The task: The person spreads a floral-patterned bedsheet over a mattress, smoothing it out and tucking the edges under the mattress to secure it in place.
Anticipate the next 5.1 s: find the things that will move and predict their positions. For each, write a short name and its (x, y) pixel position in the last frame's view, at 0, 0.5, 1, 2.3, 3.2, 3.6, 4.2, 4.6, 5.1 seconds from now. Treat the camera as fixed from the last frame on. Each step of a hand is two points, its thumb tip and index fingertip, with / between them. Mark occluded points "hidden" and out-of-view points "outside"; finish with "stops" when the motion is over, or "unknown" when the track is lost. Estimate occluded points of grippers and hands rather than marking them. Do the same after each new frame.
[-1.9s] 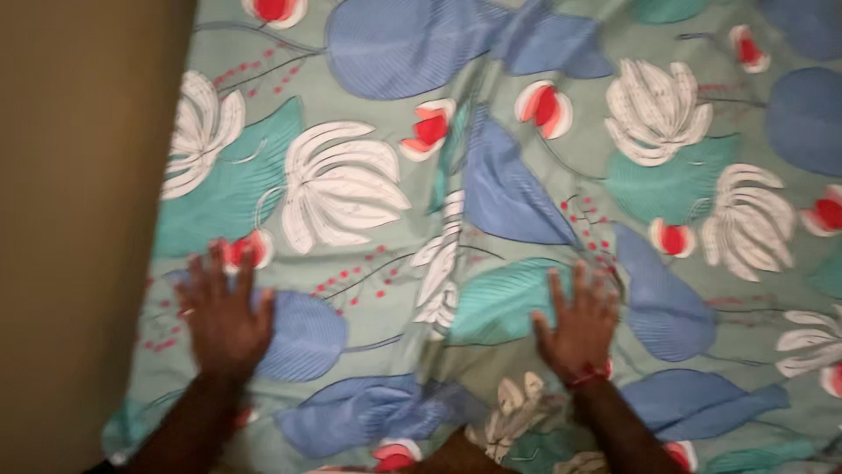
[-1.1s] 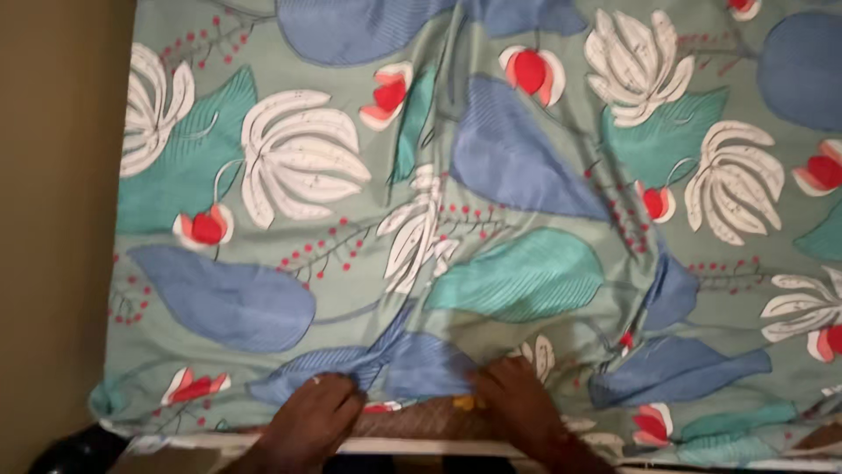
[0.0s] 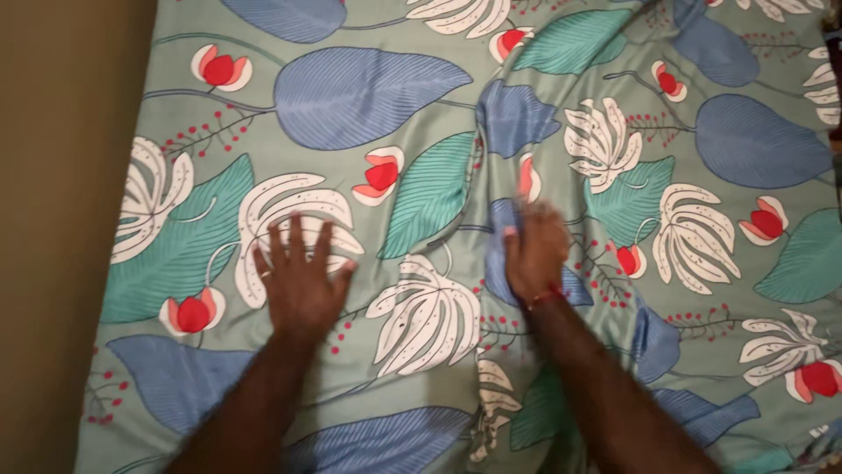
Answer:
green floral bedsheet: (474, 237) (483, 166) (488, 138) (582, 192) (599, 199) (587, 151) (543, 97) (540, 96) (555, 114)
left hand: (352, 266)/(328, 223) (346, 242)/(324, 202) (346, 239)/(328, 198) (580, 255)/(565, 215) (686, 343)/(674, 295) (557, 279)/(536, 239) (532, 276)/(509, 232) (613, 227)/(608, 183) (637, 216)/(639, 172)
right hand: (509, 237)/(524, 204) (565, 176)/(572, 149) (699, 183)/(730, 158) (726, 245)/(745, 205) (690, 254)/(702, 216) (680, 270)/(682, 234) (612, 236)/(611, 197) (633, 238)/(641, 189) (757, 146)/(778, 104)

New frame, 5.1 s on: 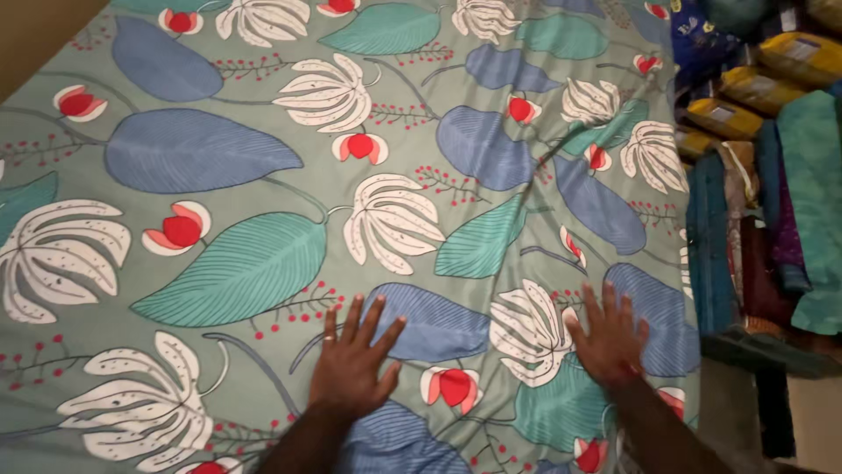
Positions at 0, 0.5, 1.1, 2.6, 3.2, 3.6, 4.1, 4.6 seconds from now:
green floral bedsheet: (355, 244) (396, 237) (445, 259) (408, 338) (385, 332) (400, 358) (340, 314) (289, 258)
left hand: (396, 365)/(400, 317) (405, 363)/(411, 316) (399, 359)/(406, 314) outside outside outside outside/(344, 447) (267, 437)/(251, 383)
right hand: (569, 323)/(588, 287) (656, 306)/(671, 296) (653, 374)/(667, 368) outside outside outside outside/(473, 462) outside/(462, 434)

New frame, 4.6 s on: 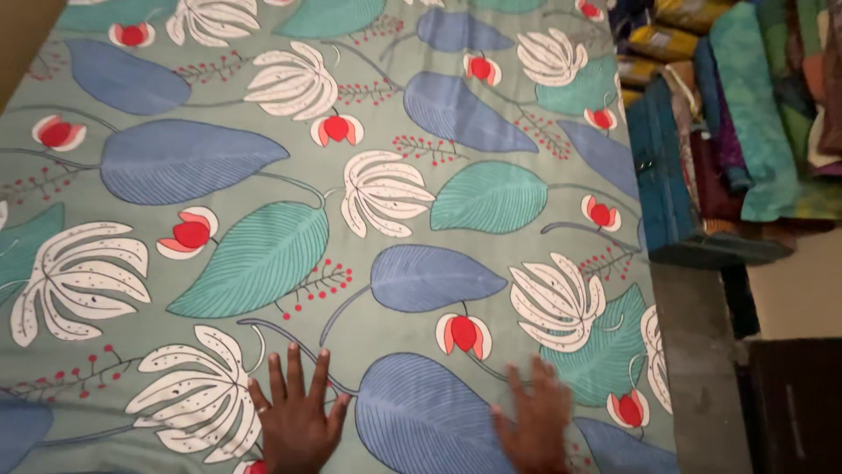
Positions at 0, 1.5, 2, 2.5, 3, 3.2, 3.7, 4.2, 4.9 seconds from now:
green floral bedsheet: (329, 237) (353, 221) (367, 318) (381, 330) (339, 347) (313, 341) (290, 350) (286, 348) (238, 317)
left hand: (347, 394)/(323, 351) (351, 396)/(334, 353) (358, 399)/(338, 358) (360, 399)/(342, 358) (358, 404)/(340, 362) (294, 431)/(291, 388) (234, 448)/(238, 400) (224, 454)/(229, 402) (50, 453)/(55, 401)
right hand: (492, 406)/(511, 363) (585, 390)/(606, 357) (593, 392)/(612, 355) (463, 366)/(476, 321) (404, 398)/(411, 354) (484, 381)/(509, 349) (456, 435)/(478, 395) (408, 468)/(427, 417) (260, 402)/(274, 359)

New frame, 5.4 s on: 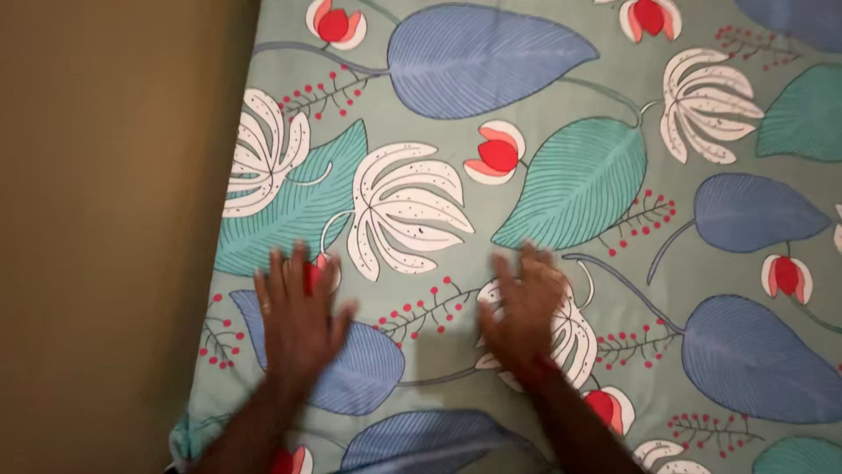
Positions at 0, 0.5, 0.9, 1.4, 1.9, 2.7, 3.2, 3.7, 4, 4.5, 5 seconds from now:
green floral bedsheet: (526, 237) (580, 87) (619, 9) (616, 31) (557, 191) (545, 260) (537, 273) (531, 279) (538, 276) (547, 288) (555, 274)
left hand: (351, 303)/(330, 257) (337, 211)/(315, 165) (355, 185)/(334, 133) (356, 189)/(337, 138) (367, 214)/(361, 170) (392, 276)/(390, 232) (386, 287)/(386, 246) (382, 303)/(381, 275) outside/(422, 449) outside/(402, 458) (363, 422)/(367, 413)
right hand: (482, 300)/(502, 254) (472, 282)/(489, 242) (523, 230)/(552, 192) (418, 247)/(419, 203) (510, 228)/(536, 191) (419, 292)/(433, 246) (501, 323)/(534, 286) (556, 382)/(562, 366) (506, 466)/(502, 444) outside (461, 428)/(451, 417)

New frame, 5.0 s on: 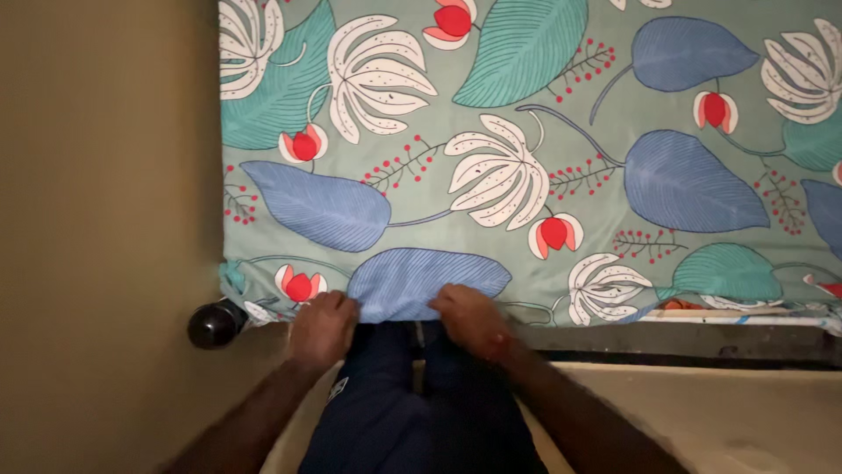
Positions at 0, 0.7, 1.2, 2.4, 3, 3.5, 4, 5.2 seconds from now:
green floral bedsheet: (526, 158) (512, 148) (508, 121) (509, 163) (465, 242) (461, 212) (375, 211) (451, 127)
left hand: (349, 319)/(352, 311) (257, 275)/(262, 271) (296, 302)/(302, 286) (272, 337)/(270, 328) (228, 368)/(226, 361) (218, 374)/(214, 368) (194, 368)/(181, 363) (232, 303)/(222, 300)
right hand: (441, 315)/(432, 306) (380, 315)/(384, 299) (398, 304)/(396, 302) (367, 339)/(375, 328) (369, 388)/(367, 378) (346, 396)/(354, 388) (329, 390)/(334, 387) (335, 330)/(341, 323)

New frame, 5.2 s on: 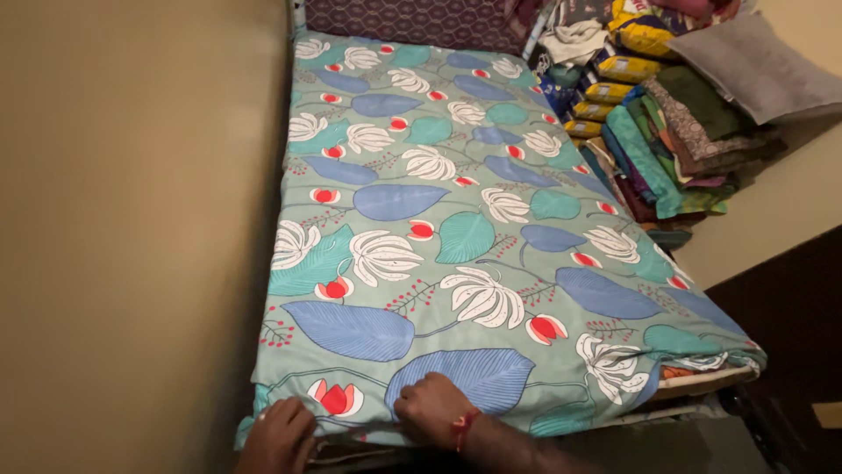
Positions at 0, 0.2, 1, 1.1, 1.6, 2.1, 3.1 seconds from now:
left hand: (309, 437)/(307, 424) (292, 454)/(292, 441) (259, 420)/(275, 399) (253, 402)/(278, 390) (208, 401)/(246, 379) (218, 410)/(250, 389) (240, 412)/(260, 395)
right hand: (407, 424)/(411, 414) (411, 428)/(414, 417) (382, 417)/(366, 377) (367, 423)/(343, 374) (325, 426)/(304, 370) (326, 422)/(312, 375) (358, 420)/(326, 394)

